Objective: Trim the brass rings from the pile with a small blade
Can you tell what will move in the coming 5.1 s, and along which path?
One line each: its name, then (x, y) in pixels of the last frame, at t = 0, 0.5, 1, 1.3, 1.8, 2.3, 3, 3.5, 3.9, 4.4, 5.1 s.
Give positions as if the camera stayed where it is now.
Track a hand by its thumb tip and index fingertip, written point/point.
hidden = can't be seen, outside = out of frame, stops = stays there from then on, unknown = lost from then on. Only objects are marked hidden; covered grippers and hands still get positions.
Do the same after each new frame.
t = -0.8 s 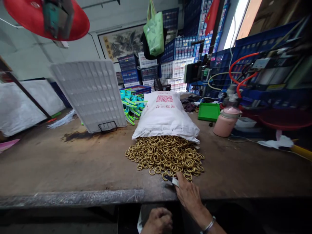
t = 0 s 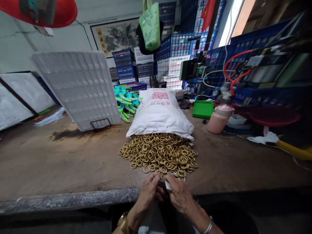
small blade with white-wrapped handle: (166, 185) (174, 178) (170, 179) (169, 183) (165, 188) (162, 188) (164, 184) (156, 178) (167, 176) stops
brass ring: (161, 179) (161, 181) (161, 182) (159, 183) (158, 185) (155, 188) (155, 189) (144, 187) (145, 192) hidden hidden
brass ring: hidden hidden hidden hidden hidden hidden hidden hidden (161, 177) (157, 182) (158, 181)
left hand: (159, 175)/(161, 180) (160, 177)/(161, 182) (162, 181)/(163, 187) (159, 184)/(161, 191) (157, 183)/(159, 191) (156, 183)/(157, 191) (154, 188)/(156, 197) (142, 181)/(145, 183) (147, 178)/(149, 178) (157, 183)/(158, 189) (155, 180)/(158, 189)
right hand: (172, 187)/(164, 185) (166, 175)/(166, 181) (162, 177)/(165, 182) (161, 180)/(163, 187) (166, 189)/(162, 191) (169, 195)/(161, 190) (170, 190)/(164, 187) (165, 181)/(160, 178) (160, 176)/(163, 182) stops

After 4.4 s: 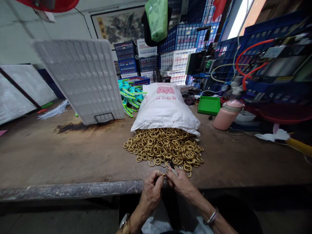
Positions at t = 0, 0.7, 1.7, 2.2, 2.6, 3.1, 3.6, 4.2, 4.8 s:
small blade with white-wrapped handle: (174, 170) (175, 170) (164, 172) (156, 165) (165, 167) (169, 170) (169, 170) (163, 177) (151, 169)
brass ring: (164, 175) (165, 174) (162, 183) (149, 186) hidden hidden hidden hidden hidden
brass ring: hidden hidden hidden hidden (158, 169) (161, 174) (161, 174) (156, 175) (144, 178)
left hand: (164, 176)/(166, 182) (162, 173)/(165, 181) (158, 182)/(162, 192) (149, 175)/(152, 181) (155, 172)/(156, 171) (160, 175)/(162, 178) (161, 174)/(162, 181) (158, 172)/(158, 178) (143, 175)/(146, 181)
right hand: (166, 171)/(169, 178) (167, 170)/(169, 177) (170, 177)/(165, 174) (164, 168)/(159, 162) (163, 168)/(162, 170) (162, 170)/(164, 176) (162, 169)/(165, 178) (169, 183)/(163, 180) (158, 172)/(153, 166)

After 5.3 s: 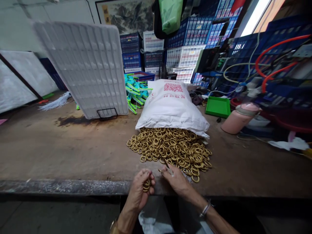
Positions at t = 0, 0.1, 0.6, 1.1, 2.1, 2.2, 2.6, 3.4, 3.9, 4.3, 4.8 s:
small blade with white-wrapped handle: (169, 170) (172, 171) (172, 172) (173, 171) (165, 164) (163, 158) (163, 153) (175, 171) (173, 170) (173, 168) (167, 175)
brass ring: (160, 172) (161, 175) (162, 177) (163, 177) (157, 177) (154, 178) hidden hidden hidden hidden hidden
handful of brass rings: (146, 185) hidden hidden hidden (152, 192) (151, 190) (149, 188) hidden hidden hidden hidden
left hand: (149, 172)/(150, 173) (155, 172)/(155, 169) (163, 175)/(162, 180) (162, 176)/(163, 184) (154, 175)/(159, 184) (152, 174)/(157, 182) (150, 176)/(153, 177) (160, 168)/(160, 168) (164, 172)/(165, 176) (162, 170)/(164, 177) (161, 169)/(160, 176)
right hand: (163, 169)/(164, 175) (165, 173)/(166, 177) (164, 172)/(166, 181) (166, 171)/(168, 179) (171, 171)/(164, 165) (169, 162)/(164, 155) (168, 155)/(166, 154) (167, 168)/(166, 171) (166, 167)/(169, 175) (166, 166)/(168, 174) (173, 182)/(165, 179)

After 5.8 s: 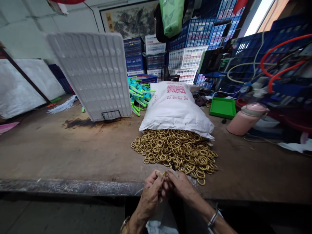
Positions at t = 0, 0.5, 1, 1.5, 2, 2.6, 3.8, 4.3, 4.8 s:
small blade with white-wrapped handle: (175, 174) (175, 175) (174, 173) (176, 173) (172, 177) (174, 174) (166, 165) (164, 160) (175, 163)
brass ring: (164, 175) (165, 177) (165, 184) (164, 180) (164, 176) (166, 178) (160, 181) hidden hidden
left hand: (162, 174)/(163, 182) (159, 173)/(159, 179) (162, 175)/(162, 180) (162, 175)/(162, 176) (160, 172)/(160, 176) (164, 174)/(166, 181) (156, 176)/(160, 184) (155, 177)/(156, 178) (161, 169)/(160, 171)
right hand: (166, 172)/(168, 181) (166, 172)/(168, 177) (166, 172)/(166, 177) (165, 174)/(165, 178) (168, 176)/(166, 180) (166, 172)/(169, 179) (172, 171)/(166, 165) (170, 165)/(165, 162) (170, 160)/(171, 167)

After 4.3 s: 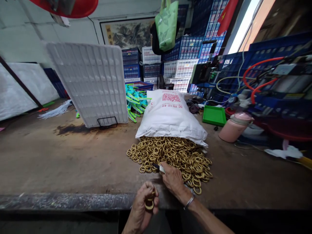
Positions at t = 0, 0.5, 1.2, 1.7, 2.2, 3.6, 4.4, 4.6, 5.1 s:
small blade with white-wrapped handle: (160, 168) (171, 171) (174, 174) (176, 175) (171, 182) (170, 173) (173, 180) (173, 180) (174, 185)
brass ring: hidden (166, 177) (167, 178) (167, 177) (167, 179) (163, 176) (163, 183) (164, 187) (165, 184)
handful of brass rings: (150, 202) (154, 193) hidden hidden hidden (159, 196) (159, 200) (159, 201) (159, 203)
left hand: (151, 187)/(152, 189) (157, 179)/(157, 181) (167, 178)/(167, 179) (169, 178)/(168, 186) (165, 177)/(165, 183) (161, 177)/(161, 182) (159, 179)/(157, 183) (162, 183)/(160, 188) (163, 184)/(163, 189)
right hand: (166, 173)/(161, 170) (166, 168)/(167, 176) unknown

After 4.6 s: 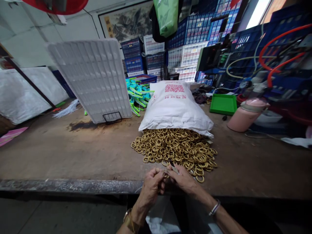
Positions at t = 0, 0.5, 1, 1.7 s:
handful of brass rings: (161, 187) (161, 189) (163, 190) (164, 192)
left hand: (163, 171)/(162, 175) (165, 172)/(165, 176) (167, 175)/(168, 178) (165, 172)/(168, 183)
right hand: (167, 170)/(170, 175) (167, 171)/(166, 170) (169, 168)/(169, 174) (166, 171)/(168, 180)

